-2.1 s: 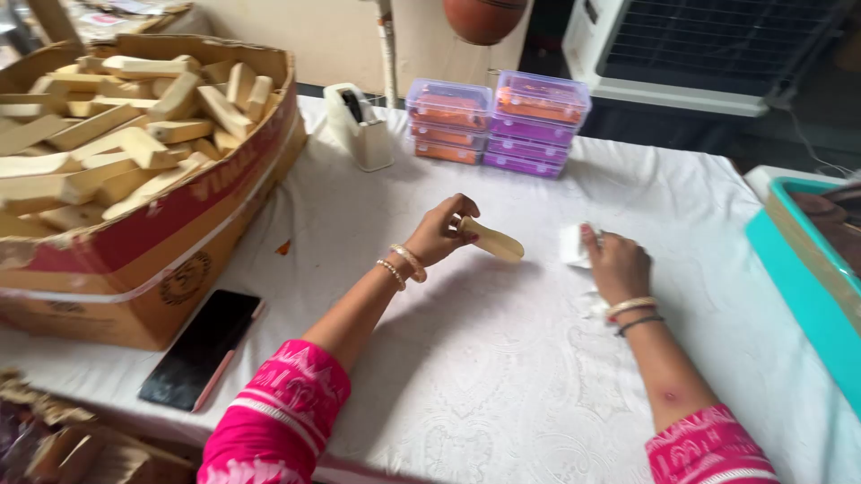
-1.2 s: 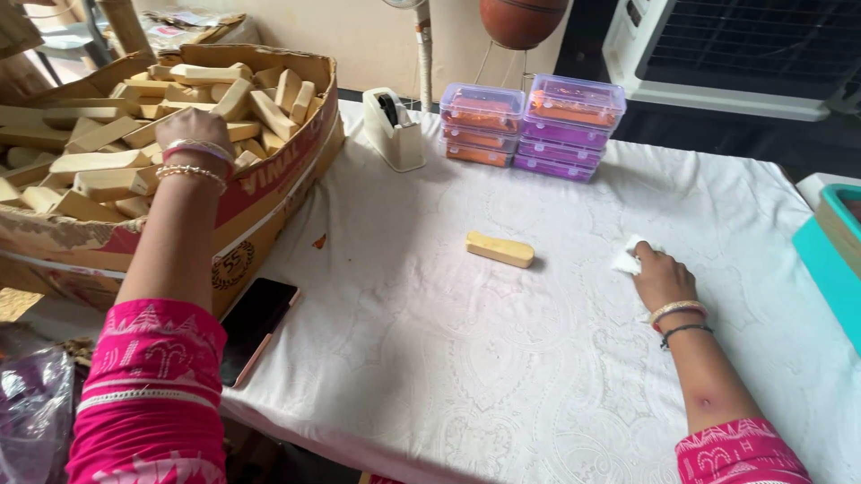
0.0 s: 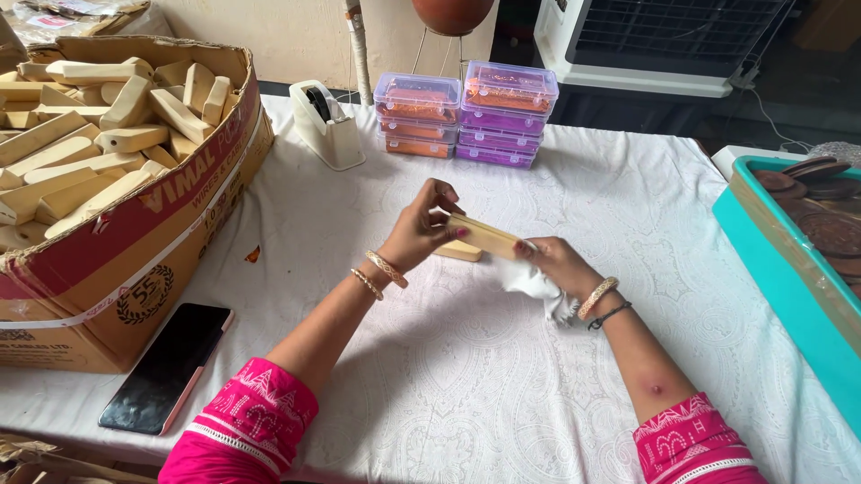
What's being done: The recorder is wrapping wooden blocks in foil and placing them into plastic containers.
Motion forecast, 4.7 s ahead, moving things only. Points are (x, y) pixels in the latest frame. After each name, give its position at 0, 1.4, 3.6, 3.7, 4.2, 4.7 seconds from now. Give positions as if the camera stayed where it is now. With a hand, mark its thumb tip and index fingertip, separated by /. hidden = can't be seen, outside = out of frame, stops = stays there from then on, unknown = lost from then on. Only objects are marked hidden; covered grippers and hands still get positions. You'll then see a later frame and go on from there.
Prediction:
pale wooden block: (484, 238) (451, 229) stops
white cloth rag: (538, 286) hidden hidden (578, 272) stops
orange and silver foil sheet: hidden outside outside (160, 381) (433, 272) (481, 267)
orange and silver foil sheet: hidden hidden hidden (276, 329) (435, 348) (231, 372)
left hand: (467, 233)/(457, 202) (275, 392)/(270, 379) (208, 370)/(202, 366) (327, 368)/(325, 366) (487, 406)/(493, 400) (219, 432)/(220, 429)
right hand: (518, 249)/(512, 260) (266, 335)/(278, 331) (502, 230)/(505, 220) (494, 242)/(482, 235) (462, 267)/(450, 256) (496, 241)/(494, 233)

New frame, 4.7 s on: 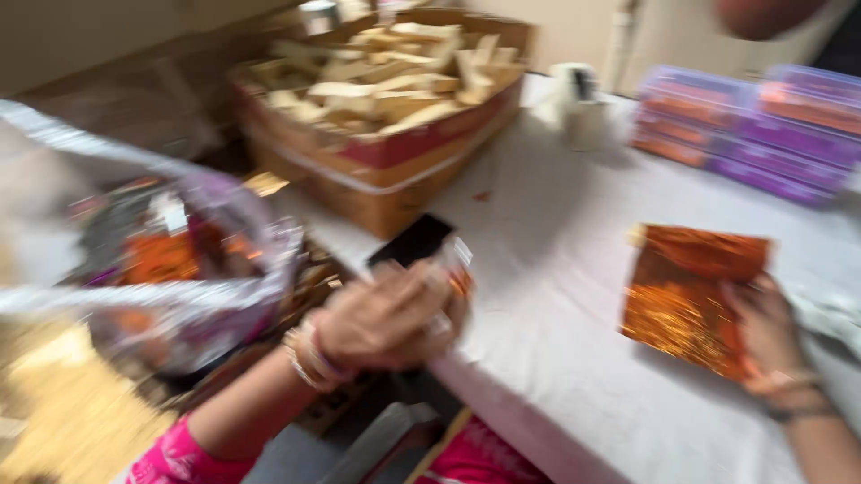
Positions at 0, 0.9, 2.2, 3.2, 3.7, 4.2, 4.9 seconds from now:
pale wooden block: (667, 254) (667, 254) (667, 254) hidden hidden (732, 266) (655, 276)
pale wooden block: (675, 244) (675, 244) (675, 244) hidden hidden (740, 258) (662, 266)
orange and silver foil sheet: (693, 298) (679, 325) (672, 315) (642, 296) (627, 295) (627, 288) (645, 300)
left hand: (432, 312)/(436, 309) (241, 229)/(231, 225) (300, 360)/(310, 350) (646, 258)/(640, 259) (623, 244)/(622, 235) (615, 243)/(613, 229) (634, 229)/(631, 221)
right hand: (722, 279)/(722, 271) (715, 292)/(714, 294) (713, 292)/(709, 285) (786, 280)/(782, 277) (681, 292)/(698, 255) (734, 281)/(753, 265) (661, 288)/(673, 268)

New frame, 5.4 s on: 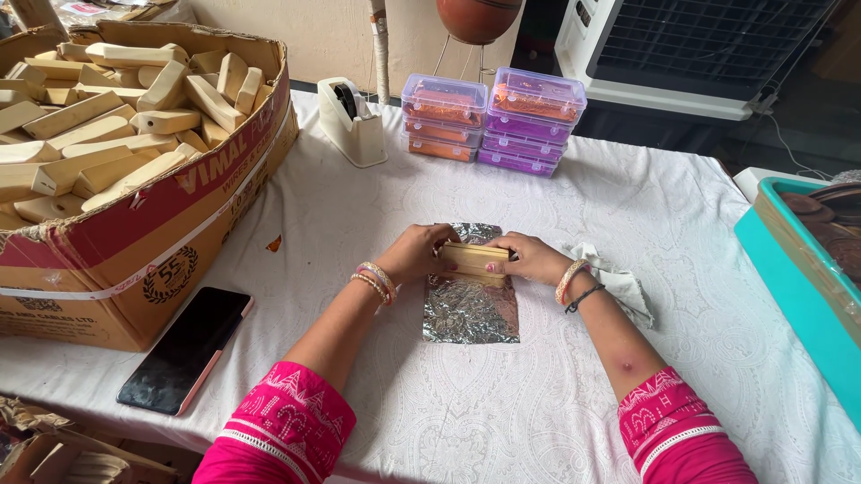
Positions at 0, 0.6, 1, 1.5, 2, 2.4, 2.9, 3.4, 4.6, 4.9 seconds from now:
orange and silver foil sheet: (471, 289) (471, 289) (471, 289) (471, 289) (463, 284) (462, 273) (463, 276) (460, 283) stops
left hand: (454, 268)/(457, 244) (453, 280)/(467, 236) (453, 271)/(459, 241) (452, 272)/(458, 242) (447, 231)/(436, 210) (448, 228)/(442, 221) (445, 254)/(448, 248) (448, 261)/(451, 247) (454, 270)/(454, 248) (454, 270)/(456, 250)
right hand: (486, 270)/(483, 252) (484, 282)/(483, 246) (484, 283)/(483, 246) (486, 279)/(479, 245) (483, 280)/(475, 242) (482, 279)/(478, 235) (478, 280)/(482, 234) (480, 275)/(487, 244) (489, 280)/(503, 256) (502, 231)/(511, 234)

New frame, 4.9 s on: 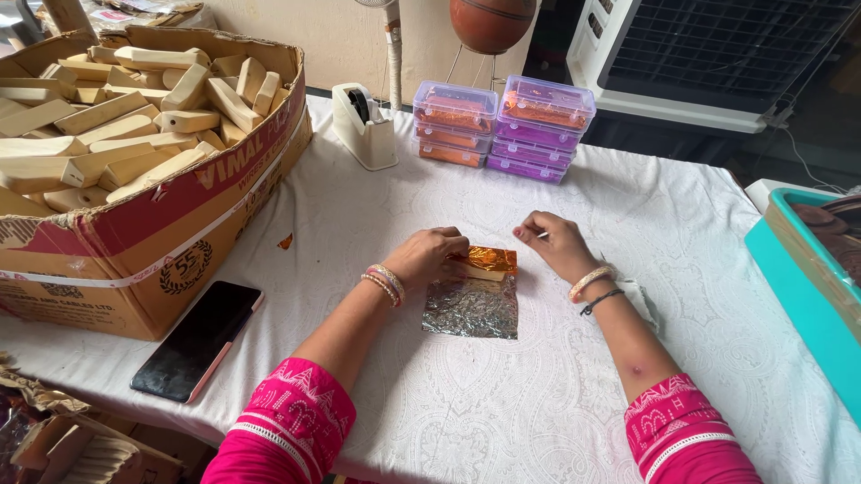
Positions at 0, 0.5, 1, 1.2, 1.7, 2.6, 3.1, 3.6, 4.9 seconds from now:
left hand: (462, 276)/(464, 256) (464, 280)/(472, 239) (444, 271)/(464, 241) (443, 270)/(462, 244) (457, 268)/(463, 243) (460, 288)/(462, 265) (461, 291)/(465, 266) (459, 289)/(464, 267) (459, 300)/(463, 285)
right hand: (511, 239)/(519, 241) (486, 275)/(486, 250) (485, 275)/(487, 252) (486, 276)/(488, 254) (485, 276)/(486, 255) (486, 294)/(493, 262) (496, 299)/(496, 268) (495, 294)/(495, 269) (499, 318)/(492, 291)

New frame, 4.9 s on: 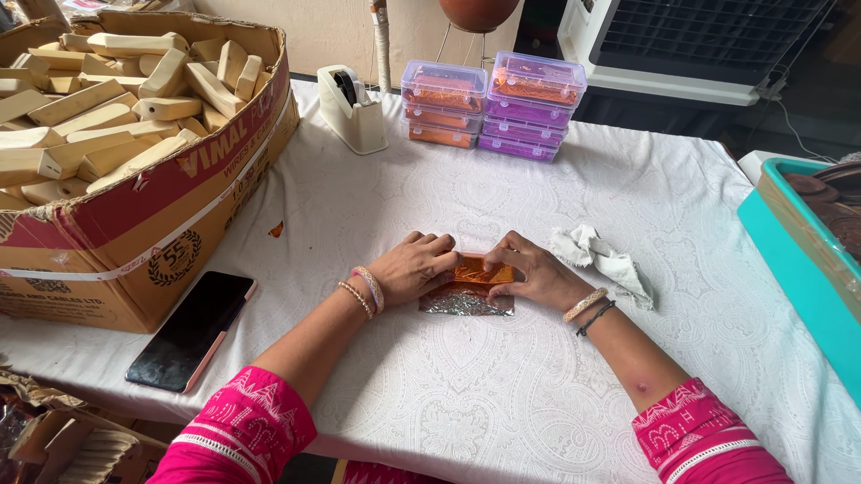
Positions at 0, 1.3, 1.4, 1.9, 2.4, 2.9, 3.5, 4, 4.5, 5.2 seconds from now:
orange and silver foil sheet: (470, 281) (471, 281) (470, 280) (479, 286) (471, 290) (472, 286) (489, 286) (485, 275) stops
left hand: (451, 282)/(454, 267) (448, 289)/(455, 266) (446, 292)/(456, 268) (451, 313)/(466, 289) (447, 308)/(450, 273) (453, 292)/(454, 263) (473, 291)/(481, 253) (470, 287)/(469, 257) (475, 281)/(475, 251) (474, 283)/(476, 249)
right hand: (491, 298)/(484, 271) (486, 297)/(481, 263) (486, 299)/(482, 263) (485, 300)/(477, 270) (487, 318)/(477, 282) (491, 296)/(491, 266) (498, 296)/(498, 263) (485, 321)/(485, 300) (487, 313)/(489, 293) (492, 305)/(494, 293)

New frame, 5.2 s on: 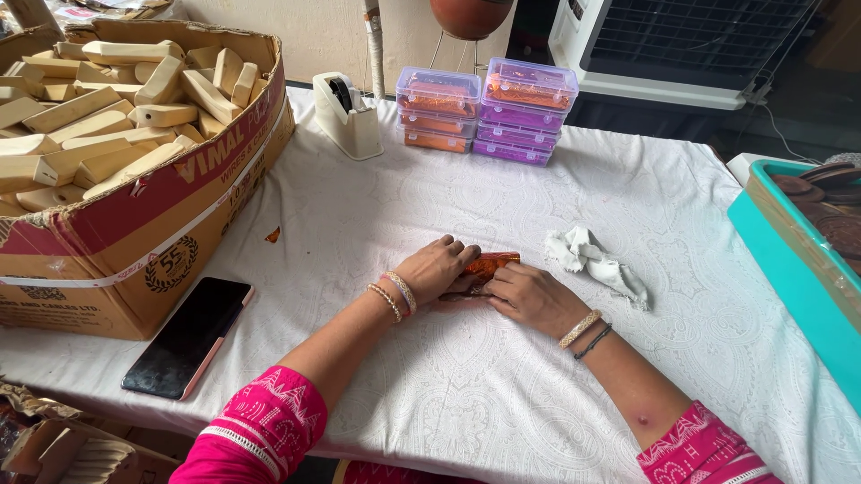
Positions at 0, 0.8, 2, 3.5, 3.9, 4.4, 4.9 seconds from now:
orange and silver foil sheet: (482, 272) (471, 276) (472, 272) (481, 271) (484, 271) (494, 264) (514, 246)
left hand: (472, 286)/(473, 252) (479, 278)/(489, 248) (464, 276)/(471, 262) (462, 273)/(471, 263) (463, 283)/(473, 251) (474, 280)/(485, 252) (491, 257)/(507, 234)
right hand: (490, 307)/(492, 295) (492, 286)/(481, 265) (491, 275)/(489, 266) (490, 275)/(492, 250) (491, 289)/(494, 261) (497, 286)/(511, 252) (525, 270)/(535, 238)

